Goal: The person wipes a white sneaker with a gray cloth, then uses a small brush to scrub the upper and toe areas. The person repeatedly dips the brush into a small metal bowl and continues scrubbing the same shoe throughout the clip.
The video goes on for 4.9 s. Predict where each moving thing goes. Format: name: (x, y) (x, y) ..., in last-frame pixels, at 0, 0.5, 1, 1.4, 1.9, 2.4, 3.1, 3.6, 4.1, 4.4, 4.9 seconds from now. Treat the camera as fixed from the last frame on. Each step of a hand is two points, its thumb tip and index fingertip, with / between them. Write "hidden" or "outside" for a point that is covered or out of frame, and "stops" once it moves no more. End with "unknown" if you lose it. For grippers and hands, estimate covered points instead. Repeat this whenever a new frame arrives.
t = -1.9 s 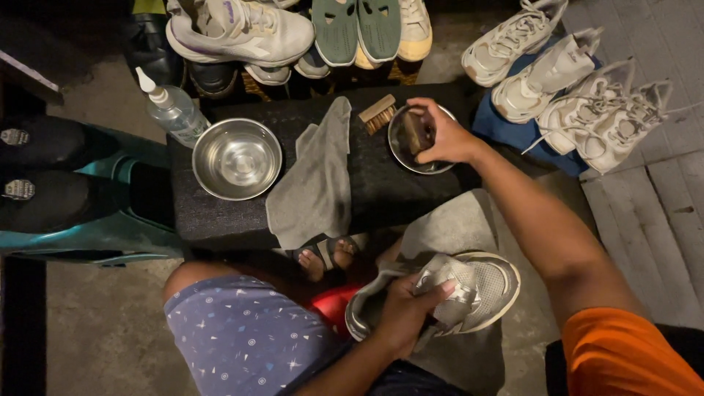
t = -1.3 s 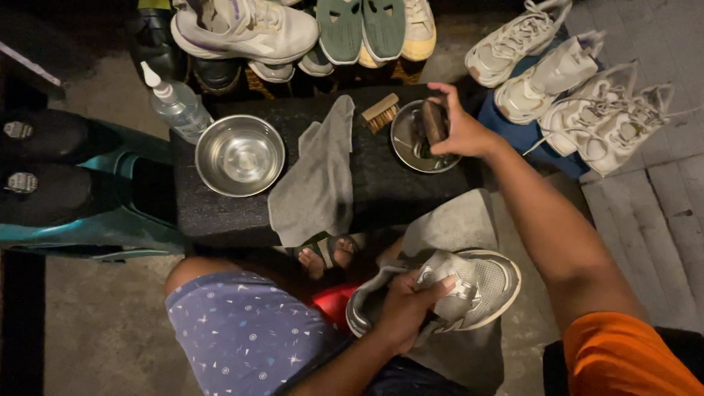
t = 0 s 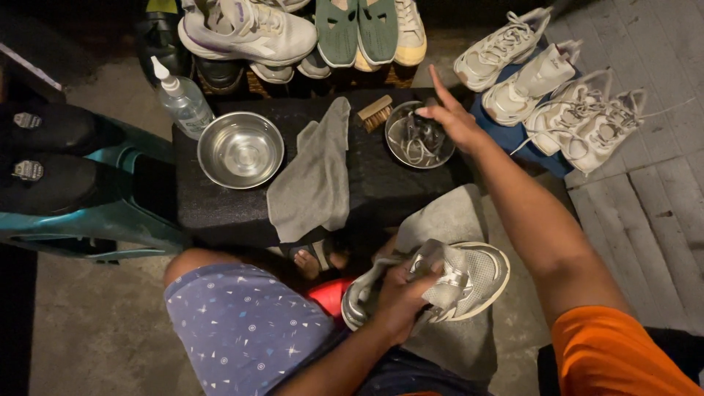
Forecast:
white and gray mesh sneaker: (431, 284) (435, 285) (412, 295) (422, 298) (427, 303) (427, 302) (430, 305) (432, 308) (435, 304) (428, 301) (427, 299)
dark wooden brush with black bristles: (430, 124) (447, 107) (464, 291) (493, 281) (493, 286) (486, 295) (457, 329) (459, 319) (537, 263) (477, 320) (456, 338)
left hand: (442, 266)/(444, 255) (435, 261)/(451, 252) (434, 269)/(447, 243) (416, 260)/(458, 254) (394, 262)/(465, 252) (384, 263)/(461, 253) (383, 268)/(466, 254) (383, 274)/(463, 256) (393, 267)/(464, 251) (402, 265)/(464, 255) (391, 262)/(474, 257)
right hand: (420, 109)/(431, 66) (452, 95)/(458, 82) (442, 334)/(457, 256) (453, 295)/(496, 255) (450, 292)/(495, 257) (443, 302)/(485, 273) (418, 363)/(440, 329) (418, 348)/(437, 319) (563, 260)/(557, 228) (432, 349)/(456, 308) (429, 370)/(432, 339)

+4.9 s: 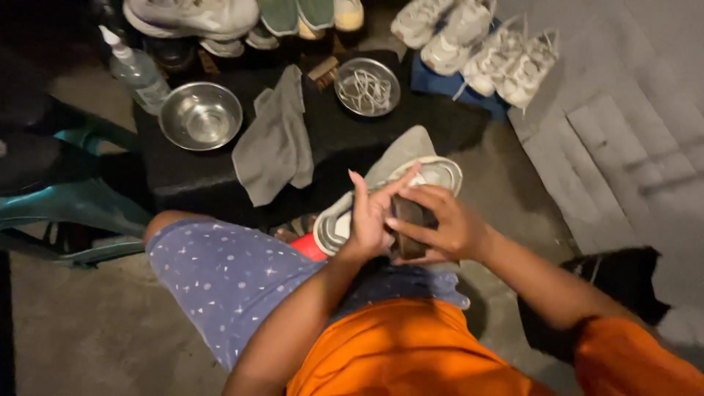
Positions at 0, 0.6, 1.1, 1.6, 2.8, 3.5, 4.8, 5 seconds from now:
dark wooden brush with black bristles: (410, 225) (447, 186) (448, 182) (451, 179) (434, 199) (454, 170) (461, 134) (467, 141)
left hand: (348, 177)/(420, 163) (353, 183)/(423, 174) (350, 176)/(423, 167) (349, 180)/(421, 172) (406, 190)/(413, 163) (404, 186)/(413, 161) (414, 201)/(424, 169) (425, 207)/(409, 158)
right hand: (394, 261)/(389, 227) (414, 204)/(443, 160) (411, 204)/(439, 161) (413, 202)/(445, 160) (402, 228)/(433, 174) (434, 190)/(467, 149) (446, 147)/(467, 107) (505, 131)/(463, 114)

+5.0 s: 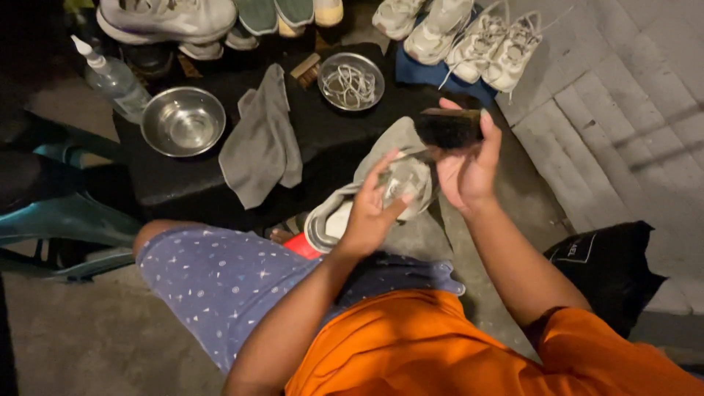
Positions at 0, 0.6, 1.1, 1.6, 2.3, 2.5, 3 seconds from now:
dark wooden brush with black bristles: (449, 128) (433, 139) (428, 157) (415, 170) (413, 167) (423, 154) (450, 114)
left hand: (411, 198)/(392, 149) (402, 183)/(394, 160) (401, 195)/(392, 165) (416, 205)/(411, 174) (408, 197)/(399, 158) (406, 193)/(397, 155) (405, 188)/(382, 139)
right hand: (485, 115)/(444, 100) (464, 128)/(432, 114) (394, 183)/(411, 136) (394, 206)/(398, 163) (393, 205)/(394, 163) (397, 179)/(404, 134) (428, 141)/(444, 105)

